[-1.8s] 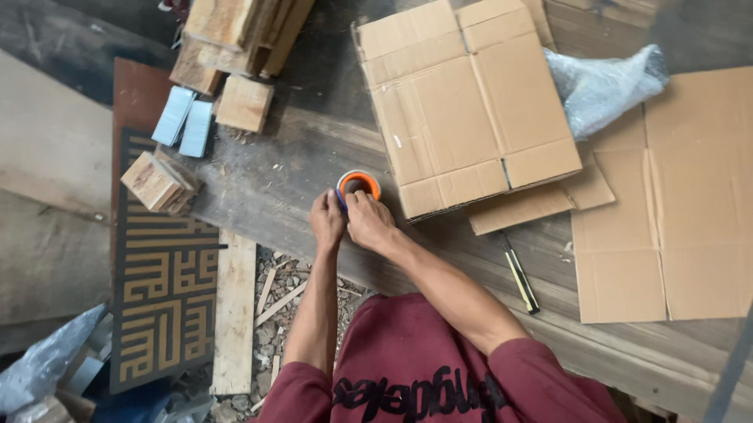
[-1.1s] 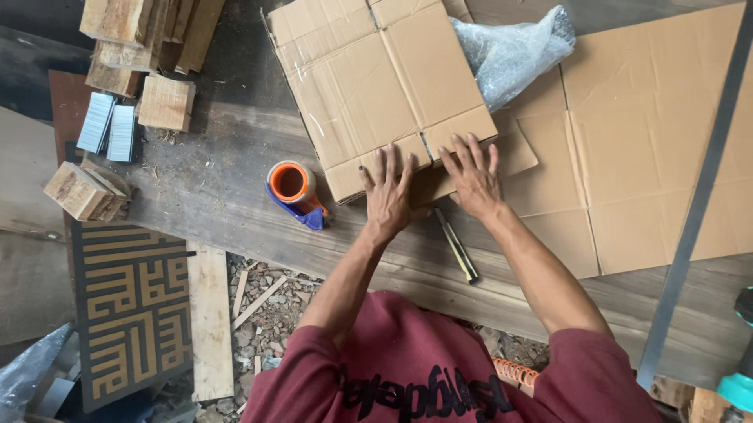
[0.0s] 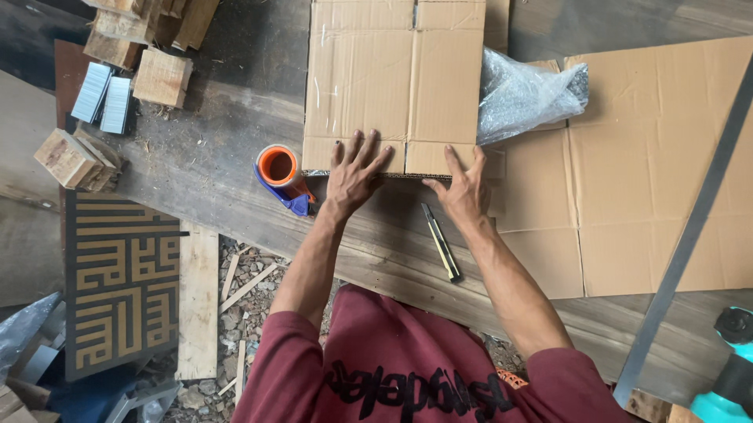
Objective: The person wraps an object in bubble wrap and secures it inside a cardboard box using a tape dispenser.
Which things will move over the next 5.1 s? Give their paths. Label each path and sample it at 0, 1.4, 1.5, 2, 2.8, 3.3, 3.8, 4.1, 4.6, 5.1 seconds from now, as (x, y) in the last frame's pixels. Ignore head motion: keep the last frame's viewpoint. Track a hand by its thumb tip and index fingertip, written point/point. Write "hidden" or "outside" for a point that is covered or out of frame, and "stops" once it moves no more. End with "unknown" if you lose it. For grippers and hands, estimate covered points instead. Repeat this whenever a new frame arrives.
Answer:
orange and blue tape dispenser: (284, 177) (281, 179) (281, 182) (306, 190) (408, 191) (402, 190) (398, 144) (365, 180) (366, 165) (357, 129)
left hand: (384, 184)/(393, 148) (297, 183)/(246, 168) (294, 187)/(249, 172) (304, 195)/(288, 176) (366, 244)/(376, 208) (395, 242)/(385, 225) (367, 245)/(364, 242) (377, 221)/(374, 220) (376, 186)/(374, 186) (380, 180)/(375, 184)
right hand: (425, 184)/(448, 148) (308, 210)/(310, 171) (303, 198)/(316, 162) (320, 181)/(309, 167) (442, 159)/(439, 151) (409, 153)/(434, 134) (397, 116)/(440, 81) (349, 186)/(389, 146) (353, 186)/(395, 144) (344, 139)/(376, 93)

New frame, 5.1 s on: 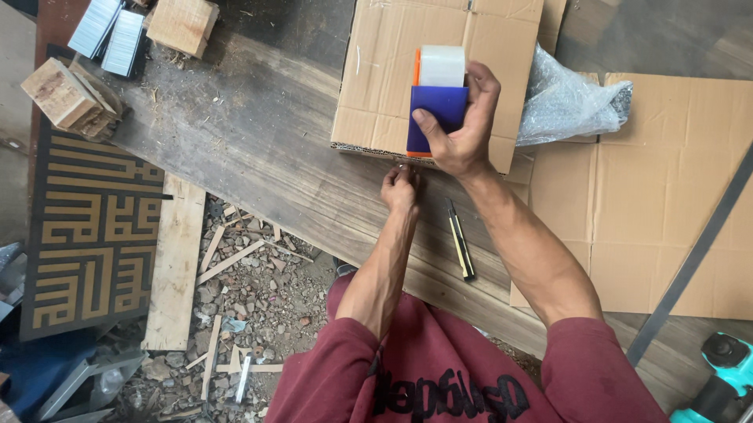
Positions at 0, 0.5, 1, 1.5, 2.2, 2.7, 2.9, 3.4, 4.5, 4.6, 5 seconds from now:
orange and blue tape dispenser: (438, 103) (433, 101) (431, 91) (431, 84) (437, 64) (434, 53) (433, 56) (435, 60) outside stops
left hand: (406, 165)/(400, 168) (400, 163)/(395, 168) (404, 158)/(403, 166) (410, 161)/(407, 158) (417, 158)/(403, 113) (415, 154)/(400, 112) (414, 142)/(401, 109) (429, 136)/(410, 57) (429, 98)/(400, 54) (426, 100)/(409, 16) (428, 98)/outside
right hand: (418, 112)/(466, 67) (415, 111)/(459, 66) (413, 103)/(456, 58) (413, 96)/(458, 48) (421, 60)/(467, 20) (426, 29)/(459, 1) (424, 31)/(455, 9) (425, 31)/(437, 42) outside stops

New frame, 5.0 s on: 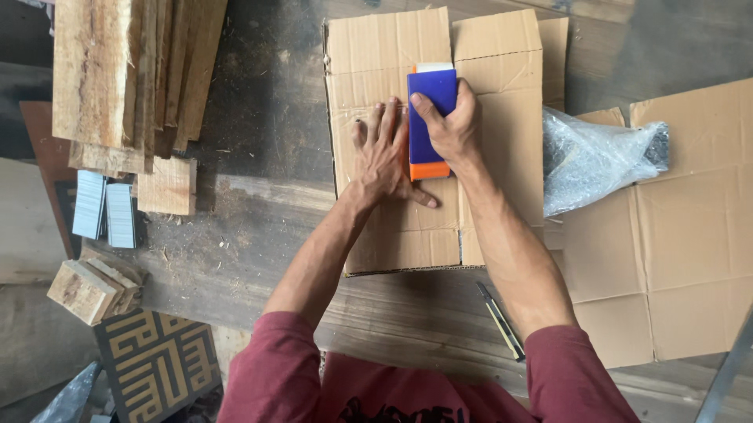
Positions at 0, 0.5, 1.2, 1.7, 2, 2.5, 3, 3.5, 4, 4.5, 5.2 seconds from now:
orange and blue tape dispenser: (431, 120) (432, 81) (430, 22) (428, 14) outside outside outside outside (522, 96) (507, 163) (551, 219)
left hand: (435, 208)/(405, 107) (435, 210)/(402, 107) (442, 162)/(404, 112) (448, 112)/(391, 67) (427, 91)/(395, 67) (419, 82)/(418, 95) (418, 82)/(415, 93) (424, 87)/(418, 83) (428, 120)/(431, 107) (461, 148)/(440, 110) (511, 269)/(499, 223)
right hand: (414, 96)/(435, 99) (415, 48)/(438, 60) outside outside outside outside (405, 5)/outside outside (487, 107)/(523, 82) (466, 170)/(486, 137) (532, 214)/(561, 204)

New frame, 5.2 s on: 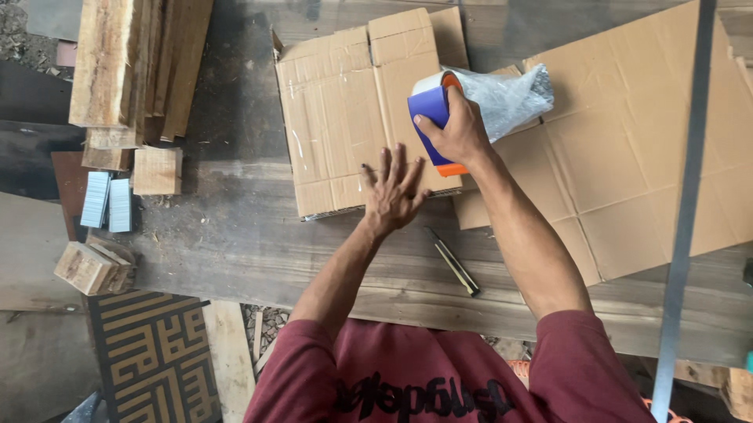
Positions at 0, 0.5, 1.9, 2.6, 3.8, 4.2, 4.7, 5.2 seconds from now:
orange and blue tape dispenser: (437, 121) (483, 147) (441, 136) (437, 134) (437, 118) (436, 111) (424, 61) (419, 48)
left hand: (432, 188)/(421, 157) (444, 206)/(447, 177) (431, 205)/(426, 210) (435, 200)/(422, 205) (450, 190)/(410, 129) (457, 185)/(412, 121) (451, 189)/(411, 117) (444, 143)/(404, 114)
right hand: (420, 117)/(442, 108) (479, 117)/(488, 119) (424, 138)/(438, 117) (421, 137)/(439, 125) (420, 104)/(439, 102) (421, 88)/(438, 92) (407, 35)/(419, 35) (404, 24)/(419, 28)

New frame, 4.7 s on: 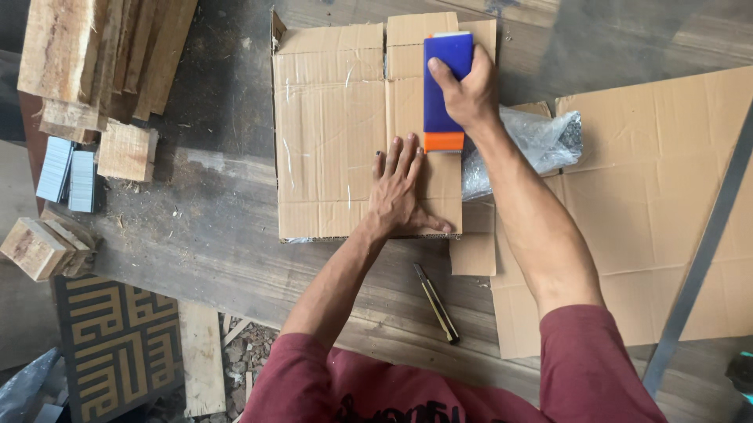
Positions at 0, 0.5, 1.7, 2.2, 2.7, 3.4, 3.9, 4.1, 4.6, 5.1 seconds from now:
orange and blue tape dispenser: (446, 92) (444, 73) (444, 152) (439, 144) (431, 75) (430, 76) (436, 70) (429, 64) (485, 98) (482, 242)
left hand: (450, 233)/(420, 145) (452, 182)/(413, 138) (429, 224)/(405, 141) (428, 229)/(408, 146) (435, 229)/(406, 135) (424, 145)/(415, 143) (425, 140)/(421, 139) (421, 142)/(418, 139) (429, 135)/(414, 115) (436, 132)/(409, 117)
right hand: (432, 60)/(446, 58) (431, 44)/(447, 48) (432, 137)/(452, 139) (426, 124)/(443, 128) (418, 49)/(434, 52) (397, 98)/(436, 83) (408, 76)/(439, 71) (393, 87)/(433, 71) (454, 121)/(479, 99) (443, 266)/(468, 236)

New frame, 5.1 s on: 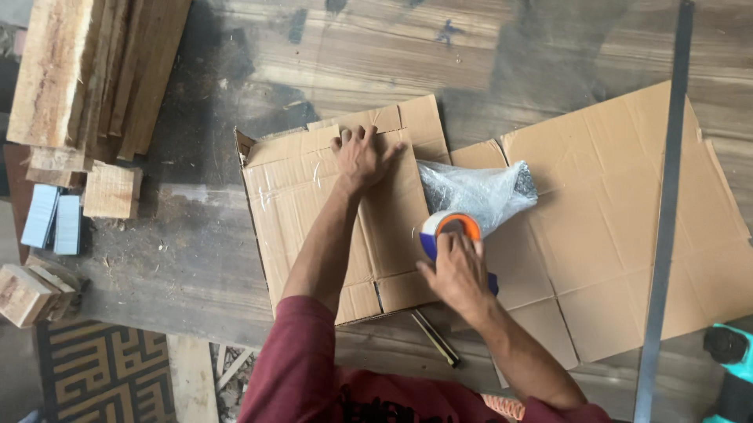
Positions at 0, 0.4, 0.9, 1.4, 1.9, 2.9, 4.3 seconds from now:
orange and blue tape dispenser: (454, 242) (436, 249) (264, 208) (195, 227) (179, 234) stops
folded cardboard box: (344, 216) (344, 216) (344, 216) (344, 216) (349, 227) (357, 166) (354, 165)
bubble-wrapped object: (478, 194) (478, 194) (478, 194) (478, 194) (468, 208) (322, 68) (297, 75)
left hand: (400, 145)/(376, 134) (354, 158)/(333, 138) (247, 218)/(246, 209) (186, 250)/(164, 244) (312, 194)/(288, 150) (319, 230)/(297, 236) (291, 235)/(299, 236)
right hand: (421, 268)/(440, 237) (403, 268)/(411, 243) (258, 247)/(243, 239) (222, 271)/(217, 223) (274, 328)/(290, 268) (434, 225)/(418, 201) (295, 287)/(298, 252)

